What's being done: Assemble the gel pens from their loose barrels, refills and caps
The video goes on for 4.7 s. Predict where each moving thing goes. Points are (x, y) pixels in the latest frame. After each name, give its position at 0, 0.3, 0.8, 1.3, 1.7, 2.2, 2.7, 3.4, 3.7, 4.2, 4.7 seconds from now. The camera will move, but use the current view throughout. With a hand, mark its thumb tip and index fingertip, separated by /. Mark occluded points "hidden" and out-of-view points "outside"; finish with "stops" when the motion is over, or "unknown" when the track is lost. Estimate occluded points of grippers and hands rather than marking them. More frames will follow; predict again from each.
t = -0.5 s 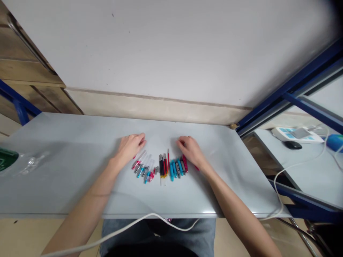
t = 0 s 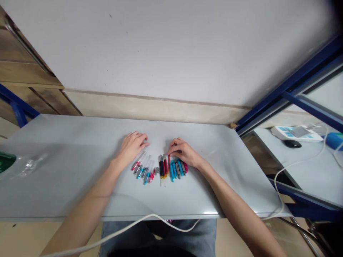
clear pen barrel with pink clip: hidden hidden hidden hidden (153, 145) (155, 149) (146, 142) (150, 144) (152, 147) stops
red ink refill: (169, 164) (170, 161) (171, 161) (171, 145) (169, 141) (163, 145) (151, 137) (155, 141) (158, 144) (159, 145) (158, 147)
left hand: (149, 143)/(146, 142) (149, 142)/(146, 139) (144, 143)/(144, 143) (151, 141)/(153, 140) (156, 144)/(157, 144) (161, 148)/(164, 148) (152, 138)/(153, 142) (155, 142)/(155, 146) (158, 144)/(158, 148) stops
right hand: (170, 153)/(166, 156) (172, 152)/(168, 155) (172, 153)/(170, 158) (180, 140)/(179, 143) (178, 138)/(176, 142) (167, 144)/(165, 142) (155, 176)/(157, 167) (165, 158)/(167, 155) (172, 151)/(173, 150) (178, 150)/(173, 148) (176, 145)/(174, 146)

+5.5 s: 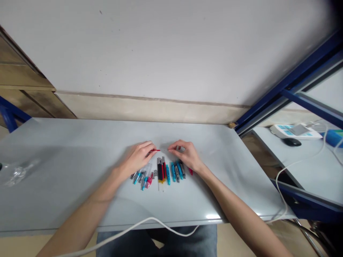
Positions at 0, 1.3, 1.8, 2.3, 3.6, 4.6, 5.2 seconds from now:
clear pen barrel with pink clip: (150, 153) (139, 156) (144, 150) (134, 150) (133, 148) (139, 153) (140, 152)
pink pen grip section: (194, 167) (194, 167) (194, 167) (190, 164) (179, 142) (168, 149) (169, 148)
left hand: (157, 151)/(156, 153) (162, 155)/(161, 159) (157, 145)/(158, 147) (150, 142)/(153, 142) (150, 146)/(152, 147) (156, 152)/(160, 152) (157, 152)/(161, 152)
right hand: (170, 150)/(168, 150) (165, 153)/(165, 156) (193, 155)/(192, 155) (192, 163)/(194, 167) (183, 136)/(178, 142) (175, 145)/(173, 145) (175, 144)/(173, 144)

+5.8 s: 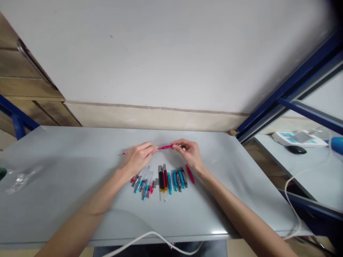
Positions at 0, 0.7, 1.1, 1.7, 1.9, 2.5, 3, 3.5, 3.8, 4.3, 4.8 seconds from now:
clear pen barrel with pink clip: (139, 151) (136, 152) (139, 152) (141, 152) (142, 153) (149, 153) (155, 154) (156, 153) stops
left hand: (156, 150)/(160, 149) (155, 152)/(157, 152) (157, 152)/(159, 152) (157, 153)/(160, 152) (157, 153)/(161, 150) (155, 158)/(169, 144) (159, 154)/(158, 153) (158, 154)/(161, 153) (159, 154)/(159, 152) (160, 153)/(159, 153) (159, 152)/(159, 149)
right hand: (172, 144)/(171, 144) (171, 149)/(169, 149) (174, 147)/(172, 148) (174, 146)/(172, 149) (172, 147)/(173, 154) (169, 151)/(170, 154) (171, 149)/(174, 159) (173, 147)/(174, 159) (171, 150)/(171, 150) (172, 149)/(172, 151) (175, 145)/(175, 150)

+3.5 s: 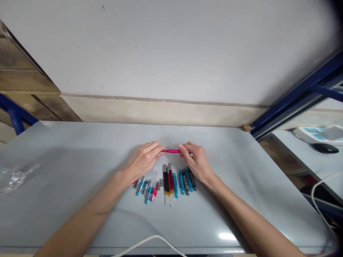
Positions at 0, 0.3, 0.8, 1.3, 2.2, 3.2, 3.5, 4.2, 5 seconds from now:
clear pen barrel with pink clip: (136, 180) (136, 180) (136, 180) (136, 180) (136, 180) (136, 180) (136, 177) (141, 159) (144, 155)
left hand: (162, 152)/(166, 151) (163, 152)/(163, 150) (164, 152)/(163, 151) (163, 151)/(162, 147) (161, 149)/(161, 150) (143, 148)/(140, 154) (142, 161)/(136, 167) (146, 155)/(140, 161) (149, 156)/(143, 158)
right hand: (179, 145)/(180, 158) (176, 149)/(177, 149) (178, 147)/(178, 149) (181, 143)/(181, 149) (181, 144)/(181, 149) (183, 146)/(183, 153) (169, 166)/(173, 172) (173, 160)/(177, 167) (174, 161)/(176, 170)

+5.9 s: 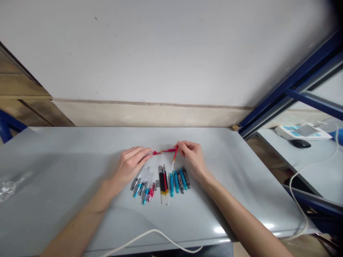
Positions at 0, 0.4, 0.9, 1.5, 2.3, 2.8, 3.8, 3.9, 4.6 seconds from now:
clear pen barrel with pink clip: (146, 156) (145, 159) (146, 162) (146, 161) (141, 158) (142, 159) (143, 163) stops
red ink refill: (175, 157) (167, 155) (167, 151) (160, 158) (150, 151) (151, 152) (152, 156) stops
left hand: (150, 156)/(153, 153) (154, 157)/(156, 157) (155, 159)/(158, 158) (154, 160)/(161, 157) (148, 152)/(153, 152) (150, 153)/(153, 154) (151, 157)/(156, 158) stops
right hand: (179, 142)/(181, 154) (177, 143)/(173, 149) (178, 142)/(175, 147) (165, 156)/(163, 160) (159, 187)/(159, 183) (158, 188)/(158, 182) (158, 183)/(158, 179) (162, 172)/(161, 171) (169, 153)/(171, 153)

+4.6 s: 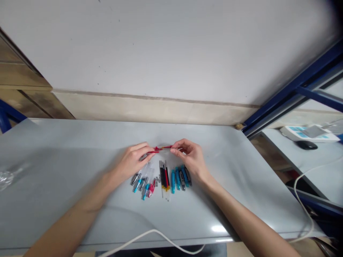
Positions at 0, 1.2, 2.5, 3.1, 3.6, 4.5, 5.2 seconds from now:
clear pen barrel with pink clip: (145, 156) (148, 160) (136, 154) (136, 155) (137, 156) (137, 155) (139, 152)
pink pen grip section: hidden hidden (180, 140) (168, 147) (167, 149) (166, 150) (169, 151)
right hand: (172, 149)/(173, 149) (165, 157)/(166, 155) (180, 144)/(178, 146) (167, 151)/(162, 148) (167, 151)/(163, 150) (170, 150)/(163, 151) (168, 154)/(165, 151)

